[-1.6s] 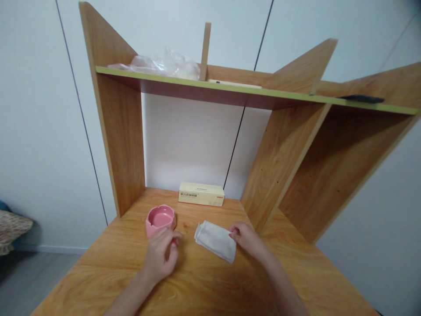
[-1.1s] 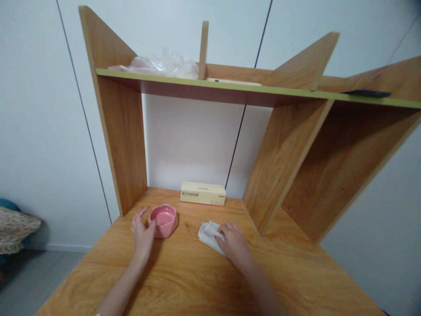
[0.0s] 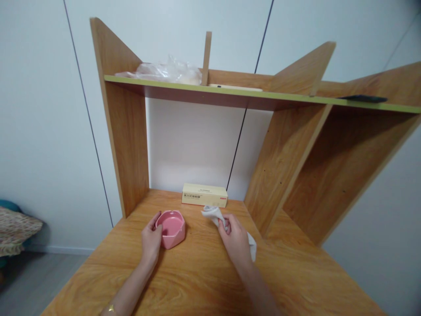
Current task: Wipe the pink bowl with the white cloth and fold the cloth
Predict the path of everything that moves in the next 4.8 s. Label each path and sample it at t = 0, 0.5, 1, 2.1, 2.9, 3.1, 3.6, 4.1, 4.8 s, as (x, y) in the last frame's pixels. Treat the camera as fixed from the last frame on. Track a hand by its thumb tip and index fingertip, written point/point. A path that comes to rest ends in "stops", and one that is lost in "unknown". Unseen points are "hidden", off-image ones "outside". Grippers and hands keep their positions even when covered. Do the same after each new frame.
pink faceted bowl: (171, 228) (187, 244) (188, 244) (196, 231) (196, 241) (200, 229) (196, 236) (199, 231) (199, 240)
white cloth: (219, 219) (227, 237) (224, 241) (230, 247) (231, 239) stops
left hand: (162, 226)/(161, 213) (179, 236)/(181, 220) (181, 240)/(183, 219) (203, 250)/(191, 227) (198, 253)/(190, 226) (203, 252)/(188, 223) (197, 251)/(189, 227) (199, 247)/(187, 222) (198, 258)/(193, 227)
right hand: (221, 221)/(220, 223) (204, 235)/(200, 234) (200, 235)/(201, 238) (209, 236)/(209, 227) (212, 236)/(216, 219) (214, 235)/(217, 221) (212, 233)/(221, 219) (214, 236)/(217, 222) (213, 235)/(220, 219)

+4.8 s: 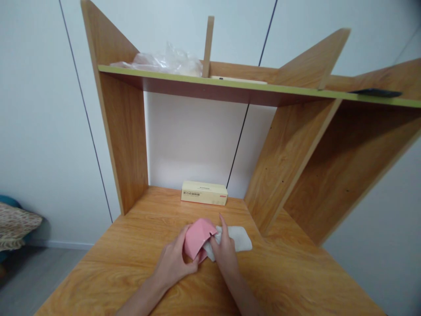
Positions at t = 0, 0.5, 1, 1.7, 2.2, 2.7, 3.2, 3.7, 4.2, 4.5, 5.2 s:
pink faceted bowl: (199, 238) (198, 231) (193, 230) (197, 234) (197, 229) (197, 236) (197, 229) (195, 238) (197, 229) (198, 238) (195, 236)
white cloth: (232, 239) (228, 240) (217, 241) (222, 242) (219, 241) (222, 242) (218, 242) (221, 240) (216, 242) (218, 240) (216, 243)
left hand: (197, 256)/(192, 225) (200, 250)/(187, 220) (193, 245)/(186, 227) (195, 244)/(187, 220) (197, 247)/(190, 229) (193, 249)/(189, 224) (198, 249)/(189, 229) (193, 250)/(187, 224) (198, 248)/(190, 231) (198, 254)/(191, 229) (196, 252)/(187, 221)

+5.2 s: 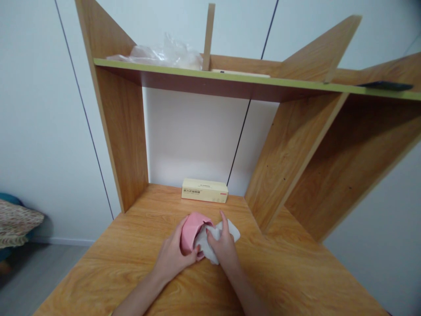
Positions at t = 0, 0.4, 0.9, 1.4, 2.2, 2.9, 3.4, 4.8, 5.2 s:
left hand: (196, 249)/(188, 219) (196, 245)/(180, 213) (196, 258)/(191, 222) (196, 244)/(186, 217) (197, 242)/(184, 218) (195, 246)/(188, 219) (195, 245)/(187, 216) (198, 256)/(194, 220) (197, 242)/(182, 214)
right hand: (211, 231)/(220, 213) (214, 231)/(218, 214) (211, 237)/(212, 217) (211, 233)/(215, 214) (212, 233)/(216, 214) (206, 238)/(216, 216) (213, 235)/(217, 216) (213, 234)/(219, 215) (209, 236)/(211, 218)

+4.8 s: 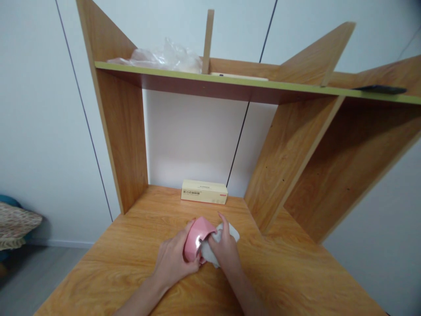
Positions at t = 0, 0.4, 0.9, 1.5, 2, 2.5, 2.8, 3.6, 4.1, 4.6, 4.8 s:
pink faceted bowl: (198, 240) (197, 230) (196, 234) (194, 237) (187, 227) (184, 224) (189, 226) (239, 223) stops
white cloth: (217, 241) (213, 245) (210, 245) (212, 243) (219, 242) (200, 258) (203, 258) stops
left hand: (198, 257)/(193, 221) (196, 244)/(181, 216) (198, 248)/(183, 216) (193, 246)/(189, 225) (179, 225)/(181, 232) (175, 224)/(177, 233) (181, 228)/(180, 229) (182, 230)/(183, 228) (190, 239)/(191, 240) (197, 253)/(200, 240) (189, 245)/(193, 231)
right hand: (212, 235)/(218, 216) (209, 237)/(210, 220) (214, 234)/(217, 215) (213, 232)/(220, 215) (224, 233)/(225, 231) (210, 224)/(209, 223) (201, 220)/(197, 216) (251, 221)/(247, 225) (233, 230)/(229, 234) (222, 244)/(222, 248) (228, 249)/(228, 252)

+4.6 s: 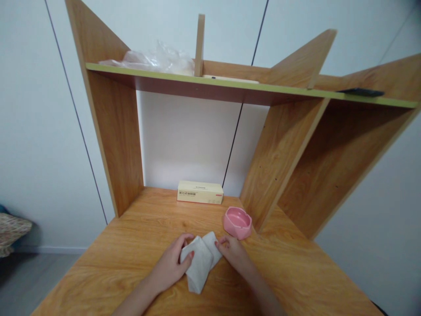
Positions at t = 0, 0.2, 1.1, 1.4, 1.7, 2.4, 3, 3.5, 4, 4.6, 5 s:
white cloth: (201, 259) (200, 257) (197, 254) (198, 255) (199, 255) (202, 259) (187, 258) (194, 257) (222, 257) (240, 262) (242, 261)
left hand: (193, 253)/(195, 240) (184, 246)/(188, 231) (159, 237)/(159, 231) (163, 235)/(168, 228) (188, 260)/(197, 254) (178, 242)/(183, 241) (174, 235)/(179, 232) (173, 248)/(180, 244) (176, 246)/(181, 245) stops
right hand: (218, 244)/(217, 248) (224, 248)/(224, 252) (243, 224)/(243, 219) (238, 241)/(241, 251) (229, 257)/(233, 261) (222, 234)/(221, 228) (199, 238)/(194, 233) (210, 257)/(216, 266) (238, 256)/(246, 261) (254, 259)/(264, 267) unknown

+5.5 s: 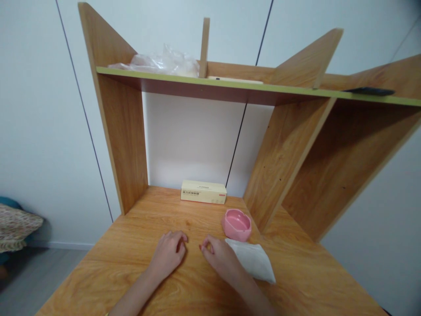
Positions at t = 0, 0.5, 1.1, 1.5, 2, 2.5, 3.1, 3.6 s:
right hand: (205, 247)/(204, 250) (195, 261)/(194, 268) (195, 261)/(194, 268) (196, 262)/(194, 268) (195, 262)/(194, 268) (195, 263)/(194, 268) (196, 257)/(192, 258) (195, 268)/(193, 241)

